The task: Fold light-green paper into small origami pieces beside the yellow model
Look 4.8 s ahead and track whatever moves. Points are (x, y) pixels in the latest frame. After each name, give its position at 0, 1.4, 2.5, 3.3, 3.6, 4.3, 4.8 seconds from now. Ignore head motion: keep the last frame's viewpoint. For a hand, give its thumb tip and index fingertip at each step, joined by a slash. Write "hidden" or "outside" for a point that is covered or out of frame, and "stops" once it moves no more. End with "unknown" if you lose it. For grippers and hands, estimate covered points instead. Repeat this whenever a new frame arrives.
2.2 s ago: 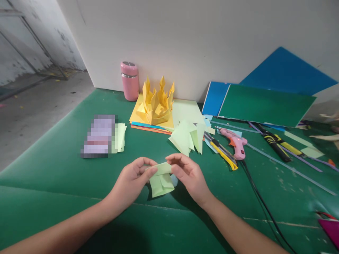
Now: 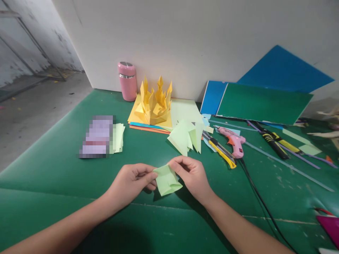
light-green folded origami paper: (167, 180) (158, 176) (156, 171) (157, 174) (157, 176) stops
left hand: (162, 174)/(160, 176) (154, 170)/(157, 172) (154, 171)/(156, 165) (153, 166)/(157, 166) (155, 170)/(159, 168) (157, 174)/(164, 171) (157, 173)/(153, 164)
right hand: (169, 162)/(169, 170) (172, 161)/(169, 161) (175, 163)/(173, 170) (165, 176)/(158, 175) (162, 172)/(161, 174) (162, 169)/(166, 172) (162, 172)/(164, 173)

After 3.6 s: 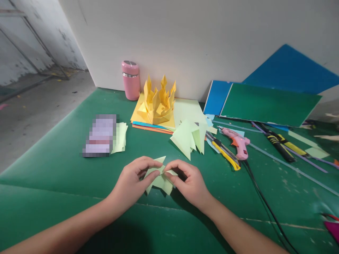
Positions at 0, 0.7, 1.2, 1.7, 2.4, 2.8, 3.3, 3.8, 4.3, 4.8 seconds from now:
light-green folded origami paper: (160, 176) (162, 178) (162, 178) (163, 178) (162, 182) (161, 177) (155, 168) (157, 167) (155, 165) (154, 165)
left hand: (158, 170)/(162, 168) (160, 174)/(167, 171) (160, 173)/(156, 164) (161, 176)/(157, 165) (160, 178)/(156, 168) (161, 174)/(157, 164) (159, 161)/(156, 161) (159, 160)/(152, 165) (161, 161)/(155, 159) (161, 160)/(158, 161)
right hand: (165, 172)/(164, 174) (165, 169)/(169, 172) (165, 172)/(167, 174) (165, 180)/(169, 163) (169, 176)/(173, 165) (168, 174)/(174, 158) (167, 174)/(164, 169) (168, 170)/(163, 159) (170, 171)/(162, 176) (170, 173)/(159, 180)

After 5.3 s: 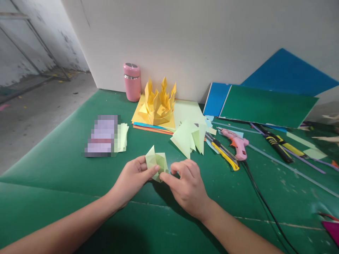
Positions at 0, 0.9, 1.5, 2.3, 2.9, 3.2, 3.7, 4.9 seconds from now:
light-green folded origami paper: (156, 164) (158, 167) (159, 167) (161, 168) (159, 170) (156, 164) (159, 167) (159, 173)
right hand: (171, 173)/(161, 179) (167, 173)/(161, 175) (168, 174)/(160, 179) (164, 176)/(161, 181) (169, 175)/(165, 183) (175, 172)/(174, 154) (165, 170)/(171, 179) (170, 163)/(172, 172)

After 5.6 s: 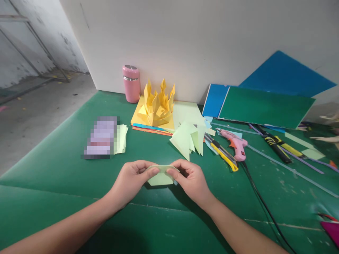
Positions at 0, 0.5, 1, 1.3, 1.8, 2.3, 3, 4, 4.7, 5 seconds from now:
light-green folded origami paper: (160, 175) (159, 168) (159, 172) (160, 171) (158, 172) stops
left hand: (161, 168)/(160, 170) (147, 164)/(156, 165) (142, 179)/(153, 187) (154, 176)/(160, 180) (145, 172)/(153, 182) (144, 173)/(142, 178) (153, 180)/(151, 183) (150, 172)/(145, 180) (150, 169)/(150, 177) (149, 169)/(150, 174)
right hand: (167, 169)/(168, 174) (176, 166)/(163, 167) (183, 164)/(172, 170) (163, 173)/(165, 171) (175, 165)/(170, 172) (180, 163)/(170, 166) (161, 182)/(157, 181) (165, 173)/(163, 178) (166, 173)/(166, 180) (165, 173)/(165, 180)

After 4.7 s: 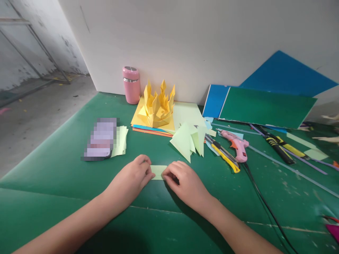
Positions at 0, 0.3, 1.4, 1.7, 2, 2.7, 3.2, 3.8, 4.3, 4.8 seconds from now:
left hand: (151, 171)/(151, 179) (150, 171)/(151, 176) (150, 173)/(149, 178) (149, 171)/(150, 177) (149, 174)/(150, 176) (153, 175)/(153, 178) (154, 171)/(154, 178) (147, 174)/(148, 183) (150, 176)/(151, 184) (152, 181)/(157, 186)
right hand: (166, 175)/(166, 183) (166, 175)/(166, 182) (168, 179)/(150, 182) (173, 177)/(158, 183) (176, 169)/(165, 171) (165, 169)/(159, 171) (164, 175)/(163, 181) (163, 176)/(165, 183) (164, 176)/(165, 184) (166, 176)/(165, 182)

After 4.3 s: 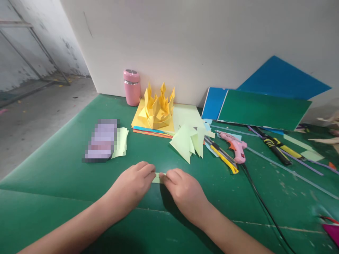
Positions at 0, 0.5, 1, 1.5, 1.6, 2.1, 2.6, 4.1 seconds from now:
left hand: (151, 177)/(151, 185) (152, 182)/(157, 187) (151, 185)/(158, 187) (157, 180)/(159, 187) (158, 179)/(160, 185) (158, 177)/(159, 185) (156, 176)/(159, 184) (151, 175)/(159, 183)
right hand: (164, 177)/(165, 185) (166, 177)/(165, 183) (179, 176)/(169, 182) (166, 182)/(161, 181) (166, 181)/(162, 182) (164, 181)/(162, 181) (165, 180)/(162, 180) (168, 175)/(167, 180)

